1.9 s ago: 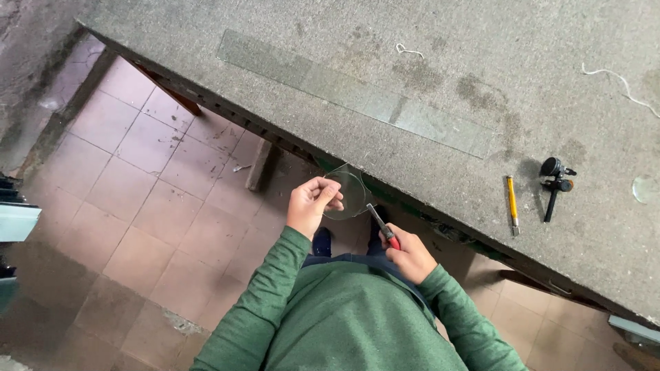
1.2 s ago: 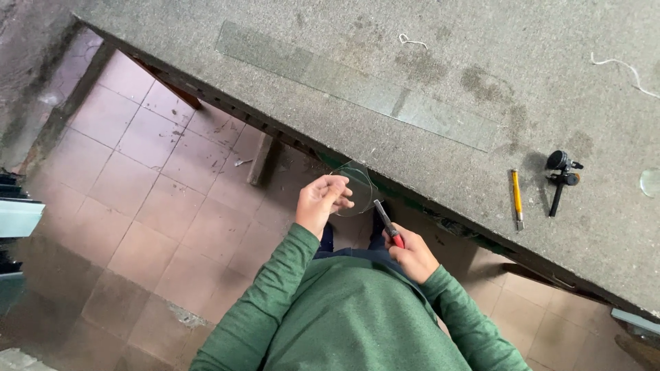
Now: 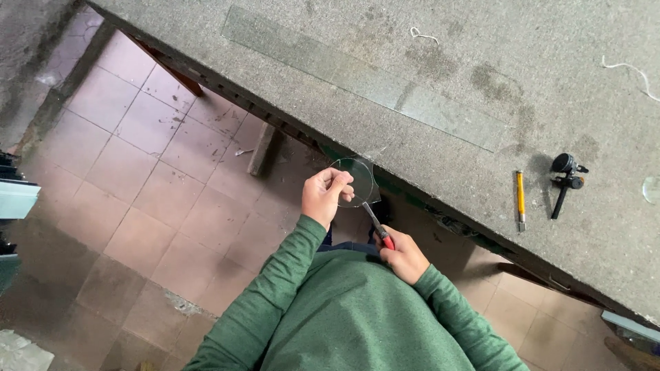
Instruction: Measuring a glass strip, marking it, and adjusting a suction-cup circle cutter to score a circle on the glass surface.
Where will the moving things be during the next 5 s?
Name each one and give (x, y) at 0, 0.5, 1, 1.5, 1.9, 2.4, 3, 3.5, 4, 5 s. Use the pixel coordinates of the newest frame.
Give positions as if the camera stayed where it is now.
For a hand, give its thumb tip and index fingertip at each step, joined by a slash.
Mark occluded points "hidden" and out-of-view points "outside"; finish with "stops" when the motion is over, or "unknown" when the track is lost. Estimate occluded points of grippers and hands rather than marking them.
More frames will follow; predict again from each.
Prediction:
clear glass disc: (350, 182) (339, 176) (336, 188) (320, 183) (330, 203) (333, 220) (332, 227) (331, 228) stops
red-handled pliers: (378, 227) (386, 230) (386, 217) (397, 221) (392, 226) (387, 242) (389, 247) (386, 246) stops
curved glass offcut: hidden hidden (368, 193) (384, 192) hidden hidden hidden hidden hidden hidden
left hand: (348, 174)/(350, 179) (335, 166)/(333, 170) (341, 172)/(342, 178) (321, 169)/(324, 174) (342, 192)/(345, 183) (347, 220)/(358, 213) (347, 223)/(358, 217) (345, 226)/(355, 220) stops
right hand: (382, 256)/(380, 250) (394, 260)/(383, 244) (390, 246)/(375, 222) (401, 255)/(390, 242) (402, 253)/(386, 233) (403, 263)/(386, 251) (403, 268)/(401, 264) (400, 267)/(382, 251) (400, 269)/(399, 265) (398, 266)/(390, 258)

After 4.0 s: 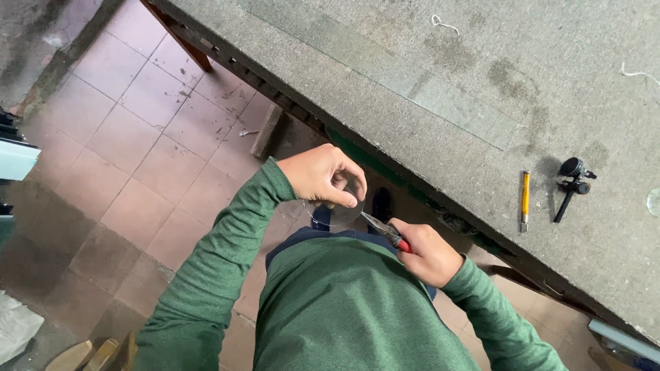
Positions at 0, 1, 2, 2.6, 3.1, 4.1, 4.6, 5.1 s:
clear glass disc: (334, 203) (335, 199) (337, 183) (350, 153) (357, 159) (352, 156) (362, 152) (365, 146)
red-handled pliers: (389, 232) (386, 228) (387, 216) (388, 204) (392, 207) (394, 208) (384, 209) (385, 206)
left hand: (352, 204)/(361, 202) (352, 200)/(360, 198) (353, 180)/(360, 176) (349, 124)/(346, 123) (360, 133)/(356, 132) (354, 130)/(351, 131) (354, 125)/(345, 127) (344, 124)/(339, 129)
right hand: (402, 253)/(401, 250) (399, 251)/(392, 243) (399, 241)/(381, 213) (396, 233)/(379, 210) (399, 236)/(384, 217) (403, 240)/(385, 211) (392, 239)/(376, 218) (387, 235)/(376, 214)

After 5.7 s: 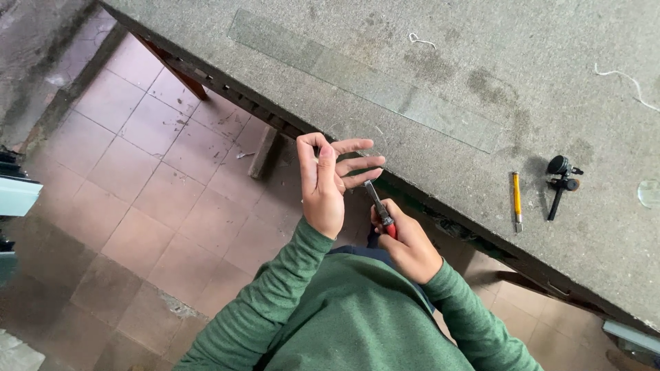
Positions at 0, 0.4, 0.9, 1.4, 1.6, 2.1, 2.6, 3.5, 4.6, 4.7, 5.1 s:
clear glass disc: (358, 154) (359, 157) (354, 157) (353, 152) (354, 150) (352, 146) (351, 140) (339, 139) (332, 134) (339, 139) (345, 136)
red-handled pliers: (383, 211) (382, 215) (380, 215) (377, 212) (378, 211) (376, 208) (375, 204) (370, 207) (396, 196) (391, 200) (386, 200)
left hand: (323, 145)/(326, 151) (325, 150)/(329, 155) (321, 148)/(326, 153) (320, 145)/(326, 149) (322, 144)/(327, 148) (320, 140)/(325, 144) (318, 135)/(324, 139) (306, 129)/(311, 135) (324, 131)/(321, 105) (335, 133)/(326, 114) (338, 132)/(333, 118)
right hand: (383, 241)/(372, 222) (382, 244)/(373, 230) (382, 244)/(371, 227) (379, 240)/(369, 221) (378, 239)/(367, 220) (376, 236)/(365, 220) (376, 232)/(365, 216) (379, 238)/(369, 224) (393, 226)/(385, 211) (394, 227)/(384, 211) (392, 226)/(377, 206)

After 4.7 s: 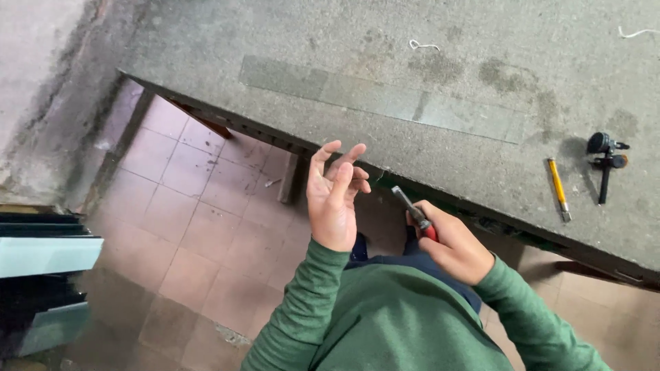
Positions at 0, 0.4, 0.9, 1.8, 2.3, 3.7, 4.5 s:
clear glass disc: (354, 168) (358, 166) (366, 166) (360, 172) (366, 176) (355, 166) (412, 169)
red-handled pliers: (418, 215) (412, 217) (413, 218) (411, 222) (413, 222) (417, 217) (475, 214)
left hand: (349, 164)/(338, 146) (351, 165)/(344, 152) (357, 166)/(353, 152) (353, 167)/(352, 154) (361, 172)/(363, 158) (348, 164)/(346, 147) (413, 163)/(411, 154)
right hand: (426, 242)/(412, 228) (423, 242)/(404, 224) (421, 244)/(401, 226) (420, 250)/(401, 229) (425, 248)/(406, 232) (427, 247)/(402, 216) (475, 248)/(455, 216)

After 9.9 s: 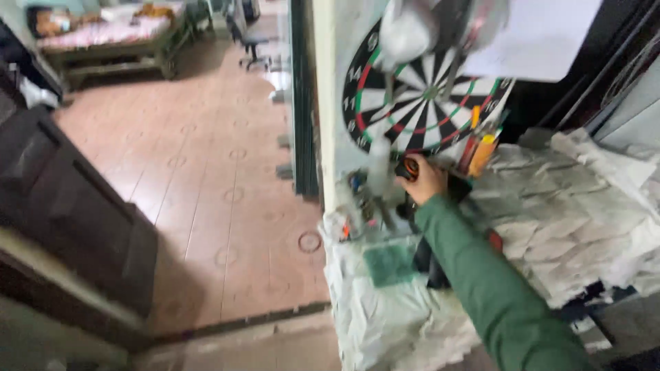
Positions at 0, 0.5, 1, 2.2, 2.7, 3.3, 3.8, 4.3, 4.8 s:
orange and black tape measure: (408, 168) outside outside hidden hidden hidden hidden hidden hidden
right hand: (395, 180)/(407, 155) (403, 326)/(398, 298) outside unknown

